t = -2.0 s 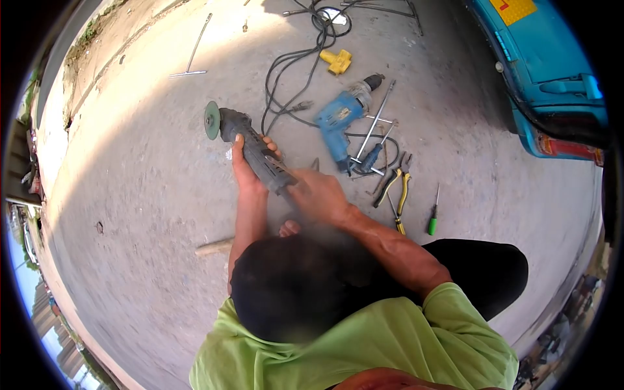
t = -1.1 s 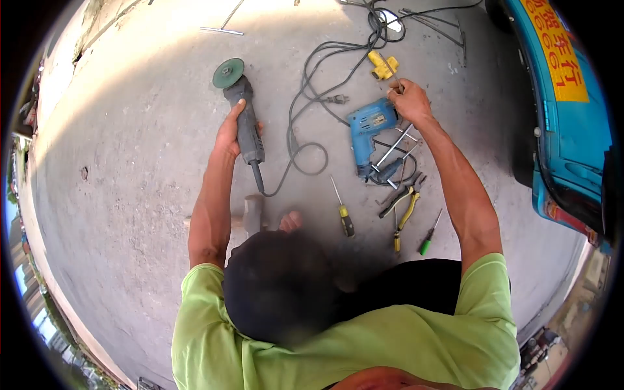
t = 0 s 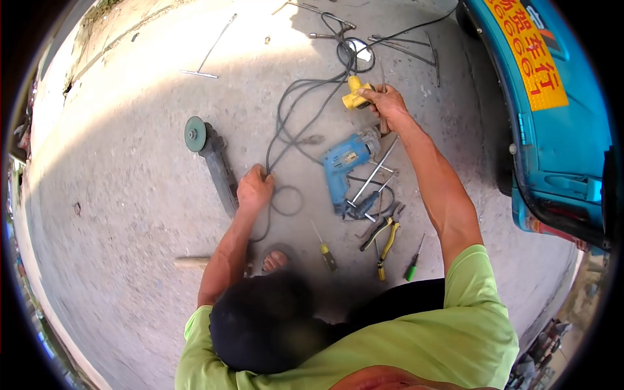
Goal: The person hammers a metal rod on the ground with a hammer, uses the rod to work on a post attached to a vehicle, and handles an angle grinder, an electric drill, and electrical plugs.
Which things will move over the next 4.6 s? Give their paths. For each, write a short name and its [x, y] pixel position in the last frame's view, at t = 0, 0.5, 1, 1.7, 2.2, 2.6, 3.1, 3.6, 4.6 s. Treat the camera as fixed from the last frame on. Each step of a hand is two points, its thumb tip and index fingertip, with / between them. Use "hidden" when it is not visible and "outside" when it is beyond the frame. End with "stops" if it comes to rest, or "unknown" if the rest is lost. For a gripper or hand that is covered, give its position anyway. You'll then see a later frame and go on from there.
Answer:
yellow extension socket: [357, 95] [404, 110] [405, 115] [408, 128] [413, 130] [413, 130] [408, 126] [400, 127] [396, 127]
brown-handled screwdriver: [384, 119] [416, 145] [417, 149] [422, 159] [421, 159] [421, 158] [415, 160] [411, 161] [410, 161]
black plug with cord: [266, 181] [253, 197] [305, 210] [232, 105] [131, 158] [99, 192] [245, 116] [376, 139] [382, 136]
left hand: [271, 179]/[262, 175] [241, 149]/[243, 152] [304, 197]/[305, 196] [244, 124]/[248, 133] [160, 152]/[177, 144] [131, 175]/[146, 159] [254, 154]/[258, 138] [366, 144]/[352, 145] [370, 133]/[366, 128]
right hand: [359, 91]/[369, 95] [422, 109]/[413, 112] [421, 117]/[414, 119] [421, 130]/[418, 131] [427, 128]/[422, 131] [428, 128]/[422, 130] [424, 128]/[416, 131] [417, 128]/[409, 134] [409, 127]/[402, 132]

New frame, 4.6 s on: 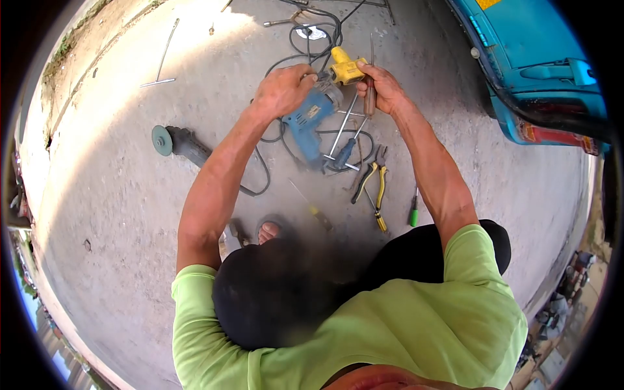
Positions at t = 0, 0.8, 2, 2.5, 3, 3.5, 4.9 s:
grey angle grinder with green disc: [190, 147] [190, 147] [212, 131] [212, 133] [227, 142] [205, 146] [205, 146]
yellow extension socket: [346, 67] [343, 75] [347, 86] [347, 86] [347, 86] [348, 82] [379, 62]
brown-handled screwdriver: [371, 97] [368, 100] [282, 171] [281, 166] [275, 157] [365, 118] [384, 93]
black plug with cord: [326, 77] [321, 85] hidden hidden hidden hidden [270, 87]
left hand: [313, 78]/[311, 75] [261, 101]/[252, 89] [207, 118]/[224, 115] [214, 124]/[231, 122] [224, 131]/[240, 134] [223, 162]/[203, 161] [277, 94]/[269, 92]
right hand: [358, 62]/[354, 71] [351, 69]/[350, 79] [251, 169]/[256, 159] [255, 167]/[259, 166] [263, 174]/[272, 160] [349, 88]/[352, 98] [383, 58]/[376, 64]

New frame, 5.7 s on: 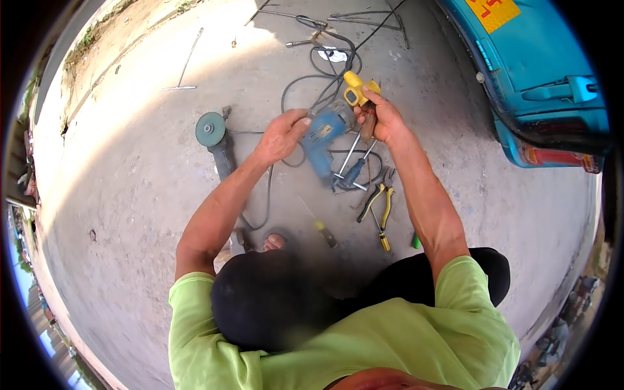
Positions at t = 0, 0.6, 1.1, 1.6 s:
yellow extension socket: [359, 91] [350, 94] [350, 97] [360, 104]
brown-handled screwdriver: [369, 123] [359, 128] [354, 133] [378, 139]
black plug with cord: [307, 117] [331, 104] [332, 106] [343, 114]
left hand: [308, 123]/[308, 117] [331, 108]/[326, 114] [333, 107]/[328, 114] [234, 171]/[214, 169]
right hand: [363, 86]/[357, 94] [349, 93]/[347, 99] [344, 98]/[344, 104] [373, 110]/[376, 111]

